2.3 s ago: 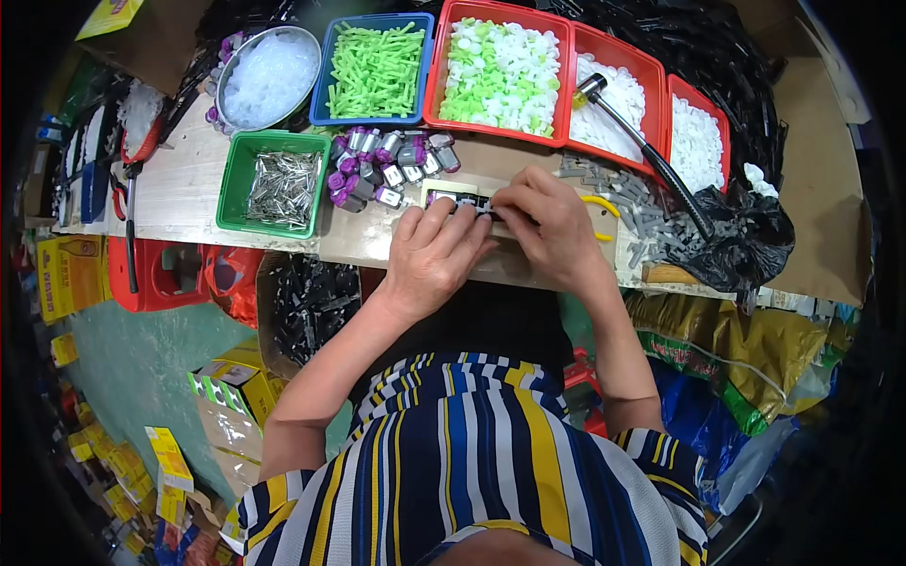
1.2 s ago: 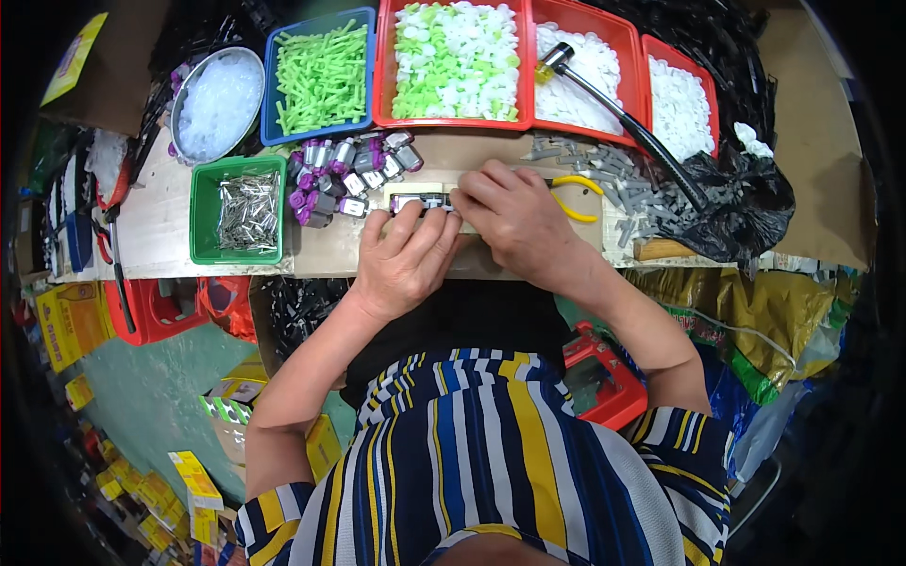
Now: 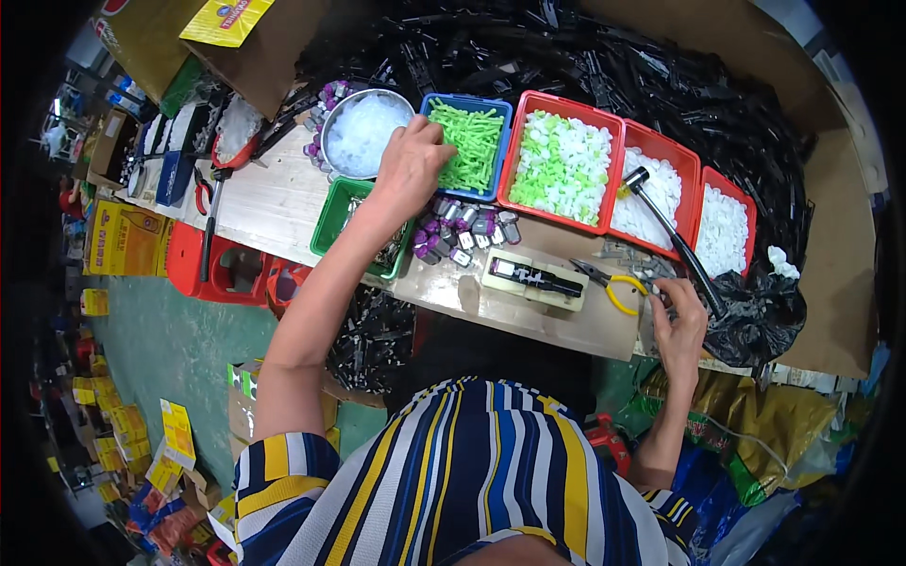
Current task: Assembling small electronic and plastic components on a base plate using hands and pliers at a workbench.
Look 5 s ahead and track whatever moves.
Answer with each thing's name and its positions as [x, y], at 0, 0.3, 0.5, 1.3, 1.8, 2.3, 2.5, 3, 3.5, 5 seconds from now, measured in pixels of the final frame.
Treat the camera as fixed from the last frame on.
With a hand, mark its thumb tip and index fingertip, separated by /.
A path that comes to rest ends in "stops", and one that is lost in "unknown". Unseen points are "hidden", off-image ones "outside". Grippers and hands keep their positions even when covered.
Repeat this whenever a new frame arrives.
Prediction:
green plastic stick: hidden hidden [457, 131] [528, 210] [454, 179] [391, 157] [369, 150] [504, 232] [519, 254] [532, 275]
grey plastic sleeve: [655, 290] [656, 288] [646, 282] hidden hidden [589, 248] [596, 244] [550, 243] [550, 262] [550, 285]
left hand: [435, 157]/[444, 154] [446, 158]/[449, 152] [457, 136]/[455, 132] [526, 224]/[526, 216] [415, 178]/[418, 173] [378, 159]/[375, 160] [362, 152]/[360, 147] [481, 228]/[484, 218] [496, 248]/[501, 239] [519, 278]/[521, 267]
right hand: [657, 299]/[661, 283] [656, 296]/[659, 281] [647, 294]/[652, 278] [553, 219]/[545, 209] [562, 238]/[563, 211] [583, 252]/[587, 237] [591, 249]/[592, 234] [569, 256]/[574, 236] [567, 273]/[574, 256] [558, 310]/[565, 282]

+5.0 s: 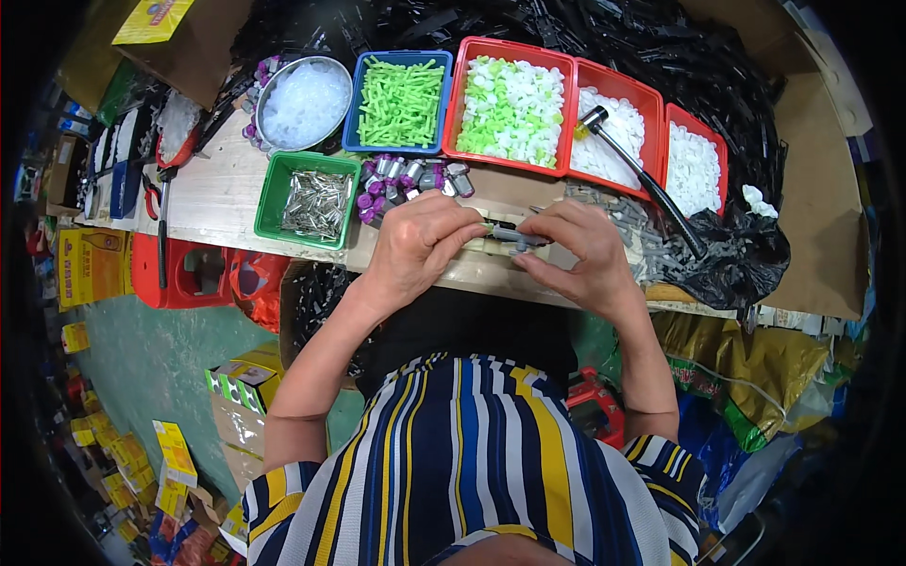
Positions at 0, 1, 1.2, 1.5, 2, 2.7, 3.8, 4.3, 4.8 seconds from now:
black plastic casing base: [498, 226] [502, 229] [500, 230] [498, 230] [498, 230] [496, 228] [528, 232] [509, 225] hidden
grey plastic sleeve: [511, 235] [531, 236] [527, 236] [524, 234] [525, 235] [523, 233] hidden hidden hidden
left hand: [476, 231]/[476, 219] [491, 259]/[496, 236] stops
right hand: [523, 262]/[526, 229] [548, 258]/[550, 231] [542, 256]/[545, 232] [538, 254]/[540, 229] [547, 249]/[547, 232] [542, 251]/[543, 234] [706, 93]/[705, 91] unknown

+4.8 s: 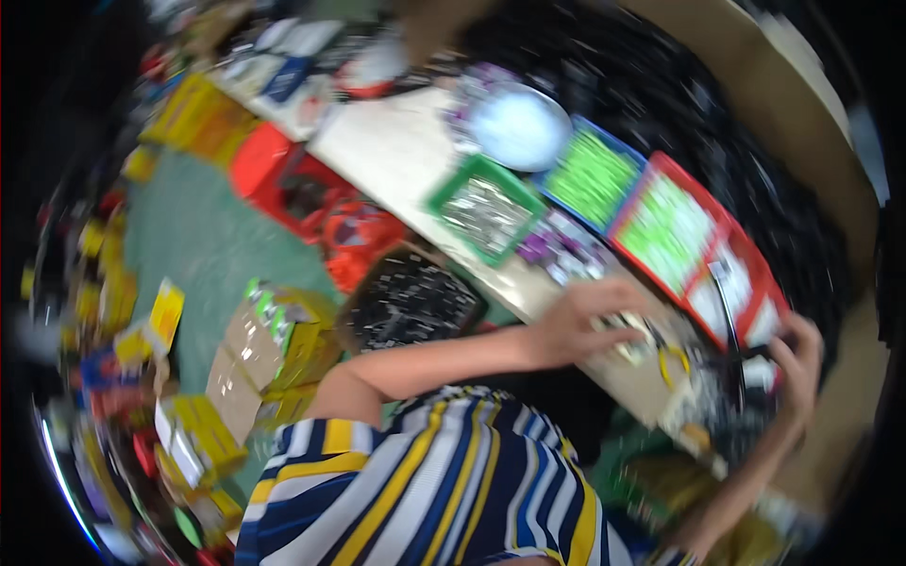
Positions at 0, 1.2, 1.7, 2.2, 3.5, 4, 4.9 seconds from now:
black plastic casing cover: [757, 352] [603, 310] [600, 309] [610, 315] [614, 316] [611, 316] [605, 307]
black-handled mallet: [732, 333] [732, 333] [732, 333] [732, 333] [689, 379] [647, 373] [639, 342]
left hand: [628, 339]/[637, 311] [552, 332]/[559, 318] [553, 329]/[561, 315] [594, 340]/[610, 317] [595, 332]/[612, 314] [594, 334]/[613, 317] [589, 351]/[613, 324]
right hand: [773, 348]/[783, 326] [617, 338]/[628, 311] [613, 335]/[622, 309] [613, 336]/[621, 306] [672, 394]/[688, 371] [645, 392]/[656, 365] [645, 357]/[657, 327]

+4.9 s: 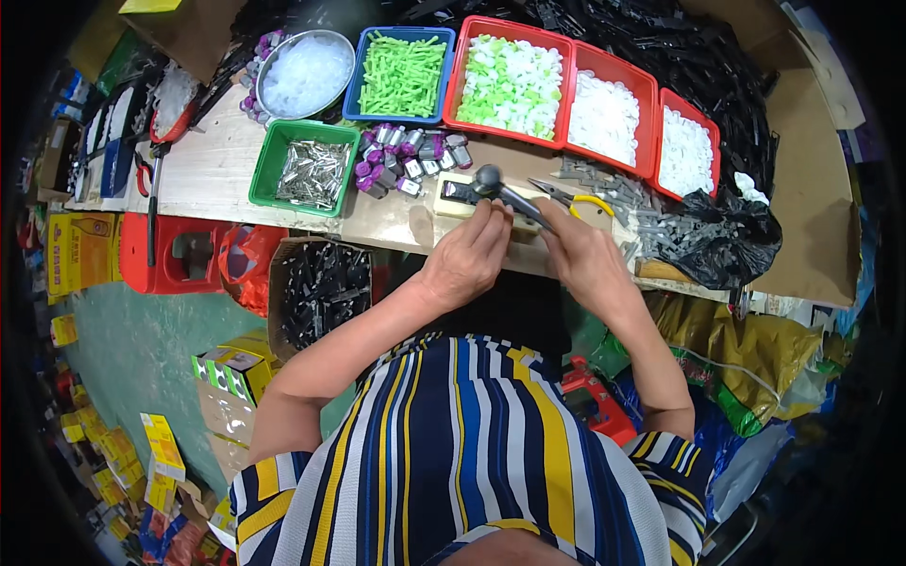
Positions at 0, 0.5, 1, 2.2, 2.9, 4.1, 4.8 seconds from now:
black plastic casing base: hidden hidden hidden [484, 168] [495, 194] [493, 191] [490, 198]
black plastic casing cover: [488, 197] [487, 202] [497, 198] [486, 166] [499, 190] [496, 187] [493, 194]
black-handled mallet: [539, 216] [554, 233] [575, 244] [640, 163] stops
yellow-handled pliers: [575, 201] [575, 201] [575, 201] [572, 200] [595, 194] [570, 193] [561, 210]
left hand: [496, 248]/[505, 210] [469, 230]/[479, 206] [489, 233]/[502, 210] [485, 158]/[493, 141] [521, 201]/[522, 191] [523, 187]/[503, 179] [524, 211]/[510, 186]
right hand: [555, 228]/[552, 192] [570, 253]/[563, 220] [580, 263]/[579, 230] [582, 228]/[591, 201] [585, 207]/[598, 194] [589, 223]/[565, 188] [575, 234]/[570, 217]

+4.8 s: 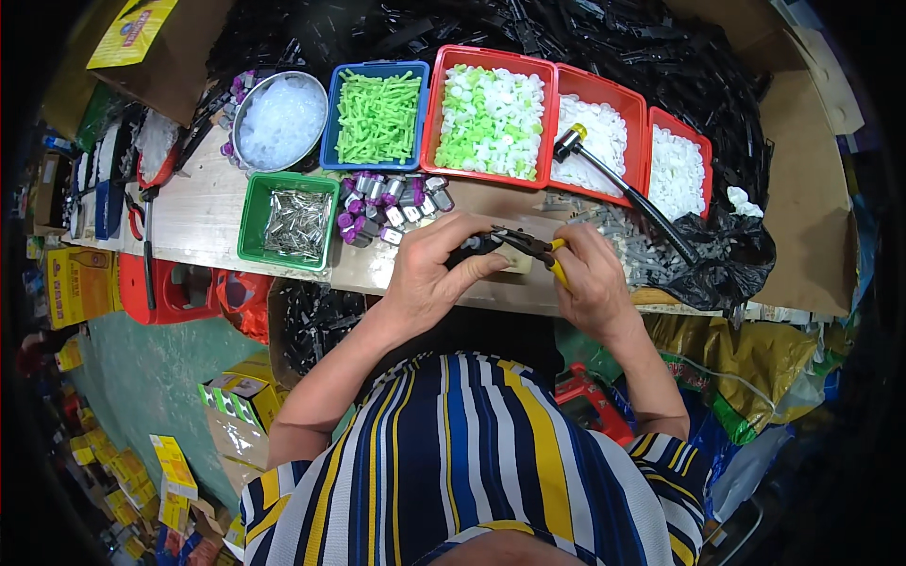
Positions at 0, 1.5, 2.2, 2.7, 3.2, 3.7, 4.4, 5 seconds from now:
yellow-handled pliers: [545, 252] [548, 227] stops
black plastic casing base: hidden hidden [386, 3] [472, 234] [468, 241] [475, 242] hidden hidden
left hand: [505, 264]/[492, 235] [404, 218]/[399, 199] [402, 26]/outside [442, 244]/[433, 207] [455, 270]/[456, 245] [449, 271]/[457, 247] [384, 218]/[376, 186] [429, 235]/[429, 208]
right hand: [562, 272]/[555, 257] [558, 257]/[569, 231] [561, 234]/[567, 196] [500, 255]/[495, 234] [501, 263]/[485, 241] [508, 262]/[495, 247] [405, 209]/[395, 178] [445, 231]/[429, 198]

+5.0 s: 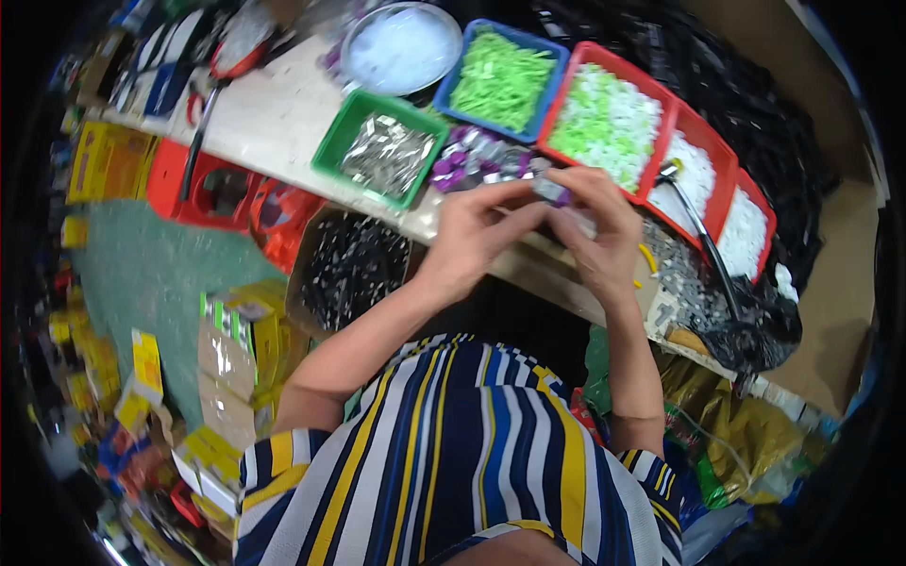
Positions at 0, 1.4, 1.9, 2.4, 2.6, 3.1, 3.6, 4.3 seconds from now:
purple-capped grey component: [551, 191] [544, 225] [543, 232] [539, 214] stops
left hand: [540, 209]/[543, 183] [536, 229]/[540, 221] [524, 255]/[529, 220] [519, 240]/[526, 214] [521, 244]/[531, 218] [515, 241]/[531, 213] [401, 161]/[400, 148] [417, 130]/[413, 125]
right hand: [552, 212]/[552, 174] [552, 248]/[556, 227] [549, 251]/[557, 229] [544, 230]/[550, 212] [544, 231]/[551, 214] [586, 190]/[588, 174] [615, 153]/[610, 139] [638, 145]/[641, 139]

